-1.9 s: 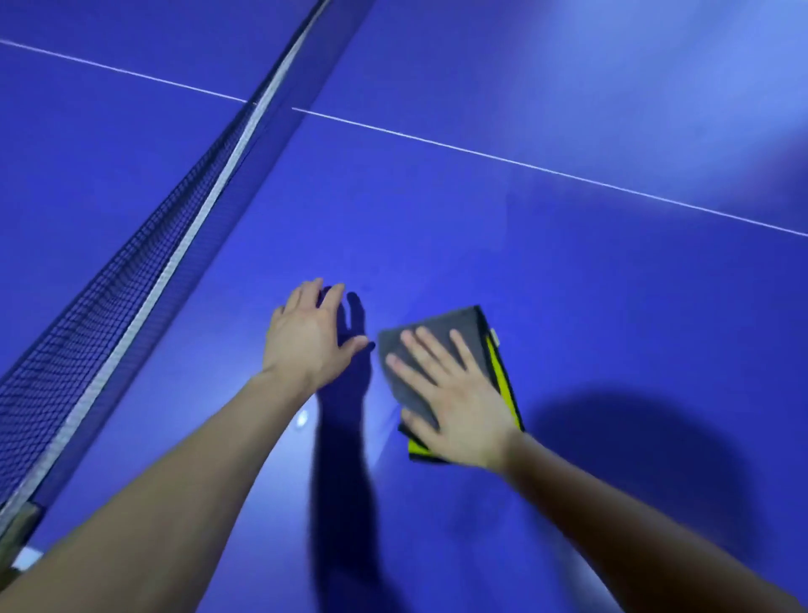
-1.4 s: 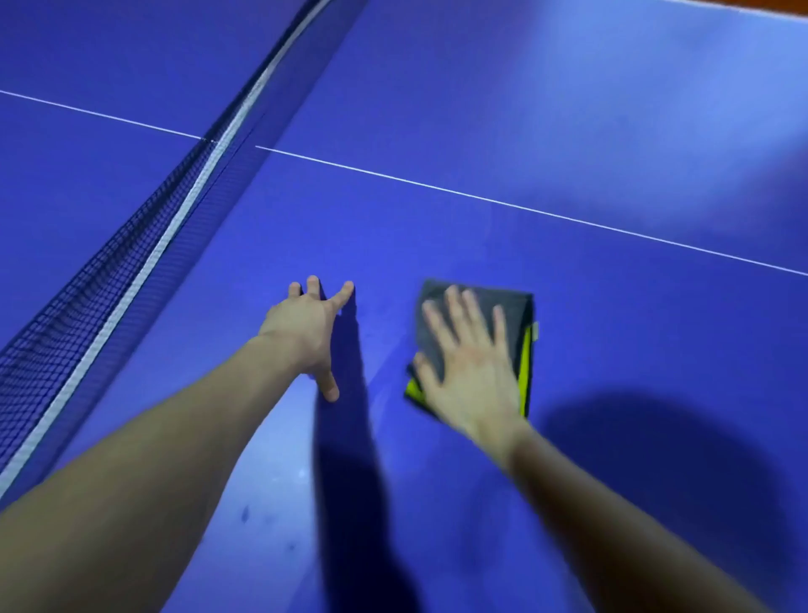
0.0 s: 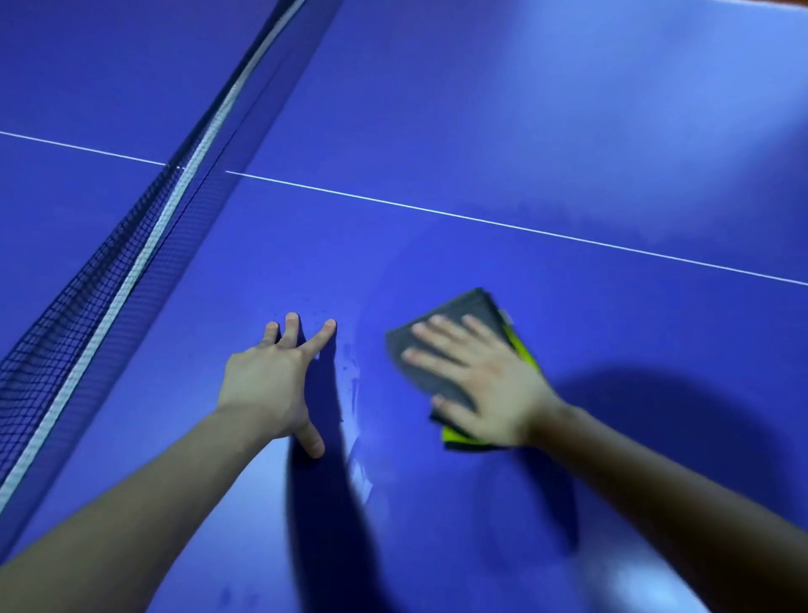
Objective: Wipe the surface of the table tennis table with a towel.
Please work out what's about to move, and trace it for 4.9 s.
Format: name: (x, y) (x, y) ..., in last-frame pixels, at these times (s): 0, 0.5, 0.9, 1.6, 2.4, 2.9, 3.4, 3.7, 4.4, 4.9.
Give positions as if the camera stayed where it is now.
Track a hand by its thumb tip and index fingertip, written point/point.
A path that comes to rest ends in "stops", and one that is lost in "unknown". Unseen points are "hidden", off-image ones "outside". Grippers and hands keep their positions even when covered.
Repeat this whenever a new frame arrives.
gray and yellow towel: (465, 367) (400, 299) (467, 318) (382, 254) (313, 234) (330, 227) (502, 300) (301, 274) (281, 350) (423, 486)
left hand: (329, 460)/(340, 309) (328, 461)/(336, 311) (325, 449)/(321, 315) (219, 311)/(226, 278) (215, 313)/(216, 279) (217, 315)/(218, 281) (217, 313)/(218, 281) (206, 311)/(217, 280) (173, 323)/(187, 301) (132, 496)/(144, 460)
right hand: (436, 396)/(412, 344) (352, 314)/(349, 267) (412, 306)/(443, 266) (331, 244)/(360, 210) (271, 227)/(287, 192) (283, 214)/(312, 179) (455, 282)/(493, 255) (246, 265)/(276, 224) (222, 343)/(255, 293) (364, 447)/(419, 405)

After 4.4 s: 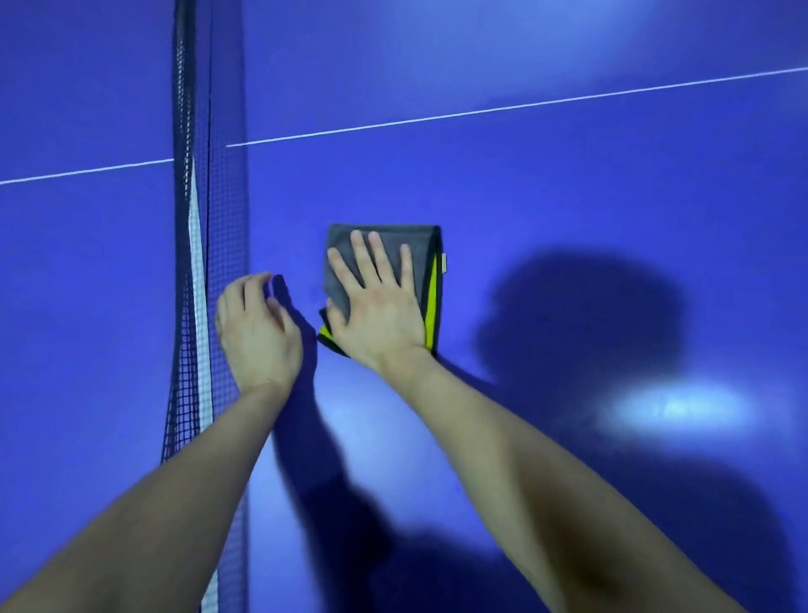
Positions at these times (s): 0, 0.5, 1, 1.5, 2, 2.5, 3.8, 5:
gray and yellow towel: (384, 288) (564, 339) (616, 402) (443, 476) (598, 571) outside (405, 585) outside
left hand: (267, 306)/(266, 282) (325, 455)/(314, 426) (357, 533)/(339, 491) (349, 533)/(335, 488) (350, 527)/(337, 484) (350, 525)/(337, 482) outside/(118, 579) outside/(128, 550)
right hand: (329, 302)/(335, 246) (499, 334)/(529, 282) (557, 404)/(577, 345) (389, 499)/(401, 426) (536, 542)/(587, 491) (671, 604)/(710, 550) (340, 603)/(349, 528) outside

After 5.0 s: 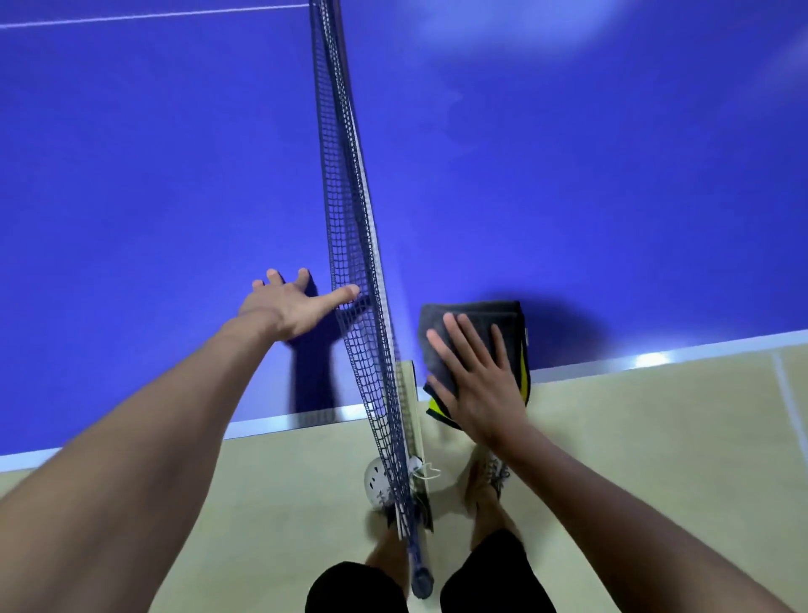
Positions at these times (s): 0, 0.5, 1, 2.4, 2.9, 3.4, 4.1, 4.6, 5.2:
gray and yellow towel: (475, 359) (446, 264) (424, 222) (462, 287) (464, 337) (416, 192) (391, 173) (376, 109) (495, 90)
left hand: (360, 287)/(306, 268) (348, 290)/(306, 269) (344, 287)/(304, 266) (357, 300)/(293, 332) (362, 297)/(299, 335) (357, 276)/(297, 272) (324, 209)/(276, 208) (323, 212)/(278, 209) (346, 217)/(274, 211)
right hand: (431, 376)/(437, 330) (403, 282)/(418, 232) (379, 256)/(381, 201) (444, 310)/(420, 289) (439, 361)/(418, 332) (383, 203)/(381, 174) (365, 185)/(358, 158) (350, 118)/(346, 92) (467, 94)/(476, 76)

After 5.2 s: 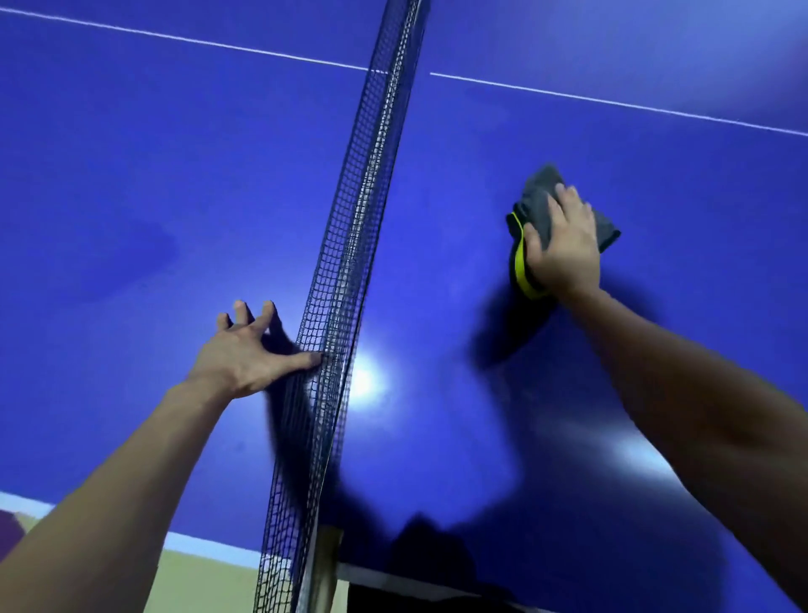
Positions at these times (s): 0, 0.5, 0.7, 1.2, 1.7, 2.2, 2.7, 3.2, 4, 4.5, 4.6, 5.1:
gray and yellow towel: (558, 230) (545, 408) (653, 409) (622, 356) (479, 285) (430, 307) (408, 279) (423, 223) (455, 107) (445, 148) (459, 89) (502, 149)
left hand: (327, 355)/(270, 300) (354, 364)/(335, 273) (349, 365)/(366, 288) (339, 362)/(338, 275) (350, 278)/(320, 237) (371, 202)/(328, 156) (354, 214)/(333, 160) (353, 213)/(332, 160) (354, 211)/(332, 157) stops
right hand: (523, 227)/(543, 203) (522, 411)/(520, 368) (604, 394)/(639, 364) (589, 345)/(618, 314) (453, 297)/(451, 261) (424, 326)/(396, 306) (401, 293)/(369, 267) (408, 231)/(392, 202) (437, 108)/(429, 82) (435, 152)/(414, 130) (442, 90)/(437, 66) (489, 153)/(477, 126)

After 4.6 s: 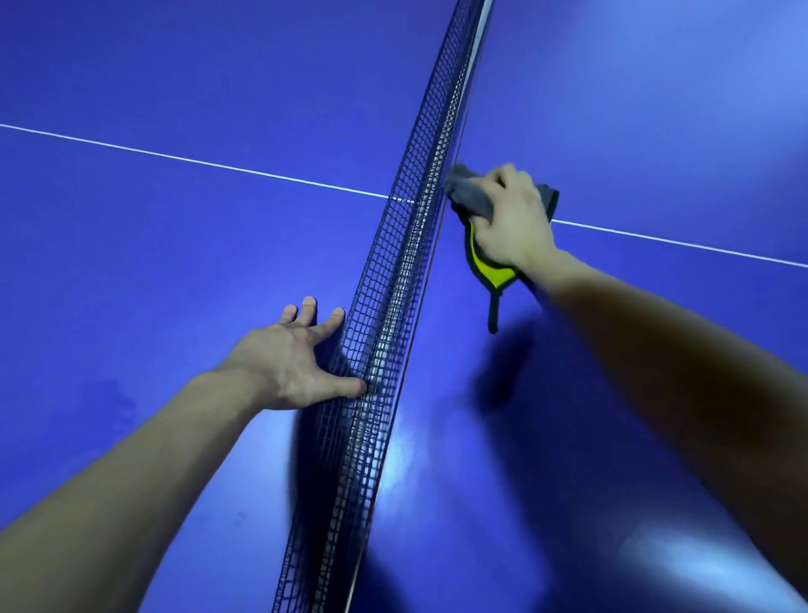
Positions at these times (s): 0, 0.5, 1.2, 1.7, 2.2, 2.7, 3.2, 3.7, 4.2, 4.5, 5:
gray and yellow towel: (501, 220) (559, 298) (713, 292) (574, 401) (436, 531) outside outside outside outside outside outside
left hand: (371, 381)/(345, 300) (376, 380)/(347, 297) (382, 384)/(349, 299) (390, 381)/(339, 318) outside/(331, 536) outside outside outside outside outside outside
right hand: (482, 221)/(475, 193) (542, 302)/(525, 266) (686, 278)/(708, 273) (534, 384)/(565, 349) (390, 544)/(409, 498) outside outside outside outside outside outside

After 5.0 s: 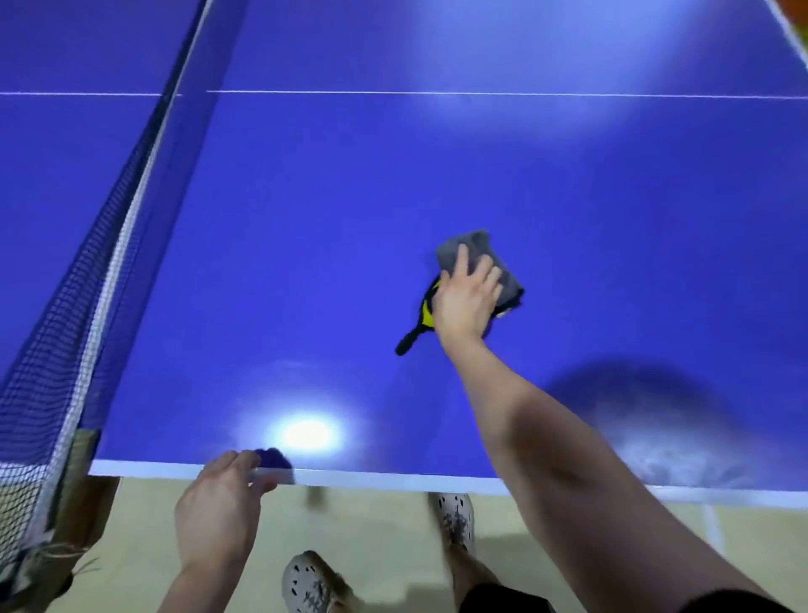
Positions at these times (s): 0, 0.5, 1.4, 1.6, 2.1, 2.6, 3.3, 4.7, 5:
gray and yellow towel: (472, 281) (623, 438) (655, 406) (452, 384) outside outside outside (165, 116) (131, 163)
left hand: (269, 498)/(260, 486) (268, 480)/(260, 477) (333, 469)/(322, 456) (281, 475)/(270, 482) outside outside outside (50, 173)/(59, 154) (47, 170)/(56, 152)
right hand: (447, 279)/(469, 255) (603, 424)/(623, 397) (623, 391)/(655, 377) (427, 387)/(430, 354) outside outside outside (134, 111)/(159, 90) (102, 166)/(139, 133)

